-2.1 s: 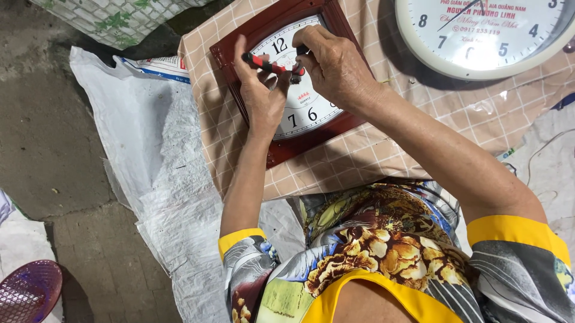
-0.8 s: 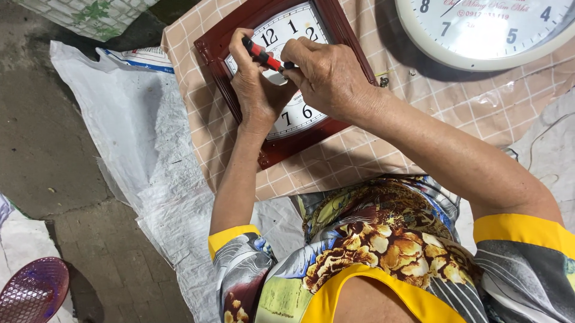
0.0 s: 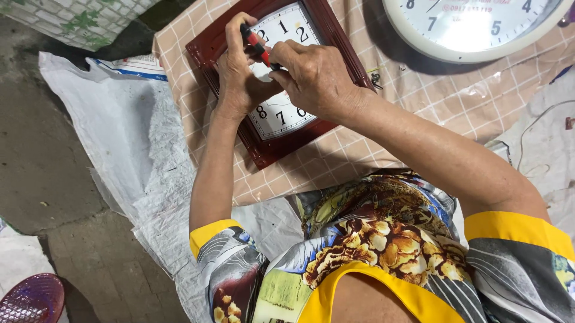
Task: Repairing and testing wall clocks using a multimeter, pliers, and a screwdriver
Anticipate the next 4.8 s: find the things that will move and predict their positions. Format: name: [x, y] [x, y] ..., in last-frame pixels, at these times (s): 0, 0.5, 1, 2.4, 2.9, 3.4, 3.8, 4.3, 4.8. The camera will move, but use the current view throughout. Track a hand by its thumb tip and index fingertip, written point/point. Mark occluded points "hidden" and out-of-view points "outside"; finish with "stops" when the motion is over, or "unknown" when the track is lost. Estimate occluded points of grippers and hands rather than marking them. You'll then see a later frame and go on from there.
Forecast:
red and black pliers: [266, 57] [263, 70] [268, 66] [269, 55] [269, 54] [286, 65] [377, 105] [404, 123] [396, 126]
left hand: [293, 70]/[255, 25] [245, 70]/[229, 48] [294, 77]/[232, 40] [290, 64]/[246, 33] [287, 54]/[250, 26] [269, 63]/[269, 56] [379, 137]/[384, 116] [277, 80]/[275, 73] [282, 74]/[278, 75]
right hand: [275, 72]/[279, 60] [287, 54]/[275, 45] [293, 51]/[286, 41] [285, 55]/[285, 44] [286, 53]/[287, 43] [312, 56]/[312, 51] [373, 124]/[372, 94] [422, 138]/[415, 117] [415, 142]/[409, 119]

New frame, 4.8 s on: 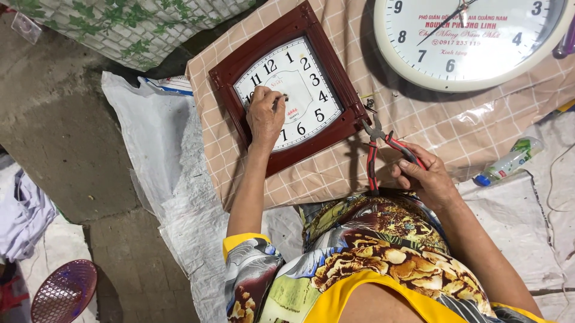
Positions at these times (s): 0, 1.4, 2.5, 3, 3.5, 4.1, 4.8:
red and black pliers: [384, 148] [384, 151] [573, 80] outside outside outside outside
right hand: [400, 163]/[396, 142] [400, 165]/[396, 145] outside outside outside outside outside

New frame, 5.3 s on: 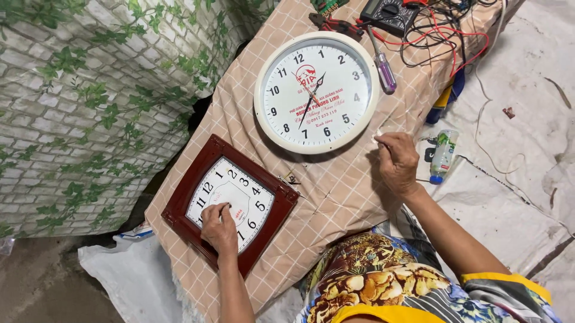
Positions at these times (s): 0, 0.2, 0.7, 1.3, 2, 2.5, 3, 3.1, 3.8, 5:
thin black clock hand: [291, 181] [291, 181] [291, 181] [291, 181] [291, 181] [291, 181] hidden hidden hidden [277, 214]
left hand: [225, 206]/[226, 207] [225, 206]/[227, 207] [226, 208]/[225, 207] [221, 209]/[223, 206] [225, 207]/[224, 207] [227, 208]/[224, 208] [226, 207]/[223, 210] [226, 207]/[222, 209] [279, 209]/[272, 200] [270, 222]/[270, 221]
right hand: [380, 142]/[375, 139] [374, 156]/[369, 153] [367, 159]/[365, 155] [364, 159]/[363, 157] [367, 160]/[363, 158] [337, 183]/[335, 180] [299, 180]/[293, 178] [301, 180]/[295, 177] [299, 195]/[299, 189] [289, 204]/[282, 196]

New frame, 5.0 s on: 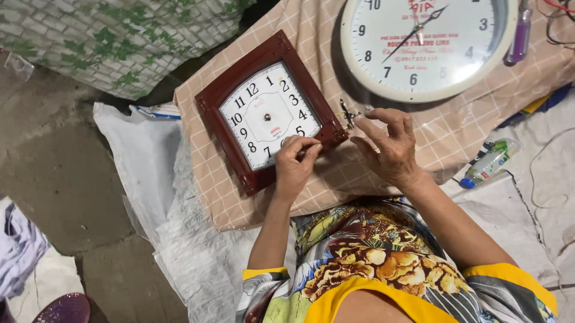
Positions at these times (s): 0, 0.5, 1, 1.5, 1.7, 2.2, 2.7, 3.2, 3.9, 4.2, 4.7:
thin black clock hand: [322, 143] [276, 99] [276, 101] [278, 100] [279, 101] [279, 102] [275, 99] [256, 110] [304, 142] [311, 141] [305, 131]
left hand: [318, 147]/[317, 145] [261, 116]/[260, 115] [265, 116]/[264, 115] [262, 121]/[264, 117] [264, 122]/[264, 118] [266, 121]/[266, 117] [261, 120]/[261, 116] [240, 121]/[241, 118] [294, 140]/[295, 140] [279, 133]/[283, 128] [267, 119]/[264, 118]
right hand: [355, 135]/[355, 122] [339, 145]/[336, 141] [344, 145]/[340, 142] [352, 147]/[348, 143] [355, 148]/[349, 144] [355, 148]/[353, 144] [357, 150]/[353, 145] [349, 145]/[347, 134] [316, 147]/[310, 144] [317, 145]/[310, 142] [310, 132]/[305, 127]

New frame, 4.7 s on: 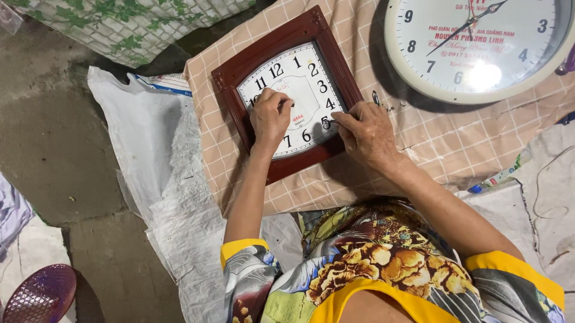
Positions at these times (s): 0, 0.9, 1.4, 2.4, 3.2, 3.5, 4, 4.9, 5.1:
thin black clock hand: [331, 121] [296, 99] [295, 98] [307, 106] hidden hidden hidden [303, 104] [302, 103]
left hand: [291, 104]/[288, 103] [281, 104]/[282, 99] [281, 101]/[283, 97] [286, 101]/[282, 104] [283, 101]/[281, 104] [280, 104]/[279, 100] [281, 109]/[281, 103] [288, 104]/[287, 101] [286, 105]/[285, 102]
right hand: [340, 123]/[337, 117] [302, 99]/[304, 97] [301, 98]/[300, 93] [315, 104]/[312, 100] [299, 102]/[292, 99] [292, 104]/[291, 101] [294, 102]/[292, 103] [310, 100]/[307, 92] [307, 107]/[308, 104]

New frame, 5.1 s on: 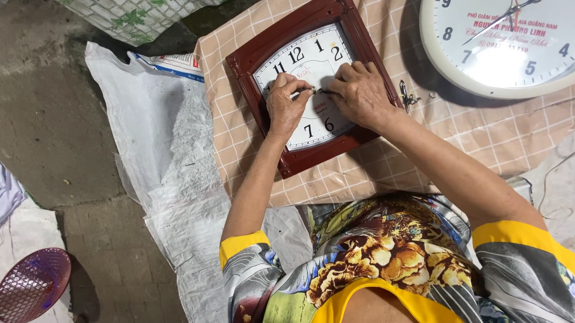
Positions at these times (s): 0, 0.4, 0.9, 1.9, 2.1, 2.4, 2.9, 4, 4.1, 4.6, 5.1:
thin black clock hand: [327, 92] [320, 89] [316, 87] [311, 87] [311, 86] [310, 84] [310, 85] hidden hidden hidden hidden
right hand: [333, 96]/[334, 92] [330, 93]/[326, 90] [327, 88]/[316, 84] [323, 81]/[307, 81] [321, 86]/[308, 77] [316, 83]/[305, 78] [320, 87]/[312, 80] [329, 89]/[315, 75] [327, 88]/[316, 77] [318, 79]/[317, 77] [317, 81]/[312, 76]

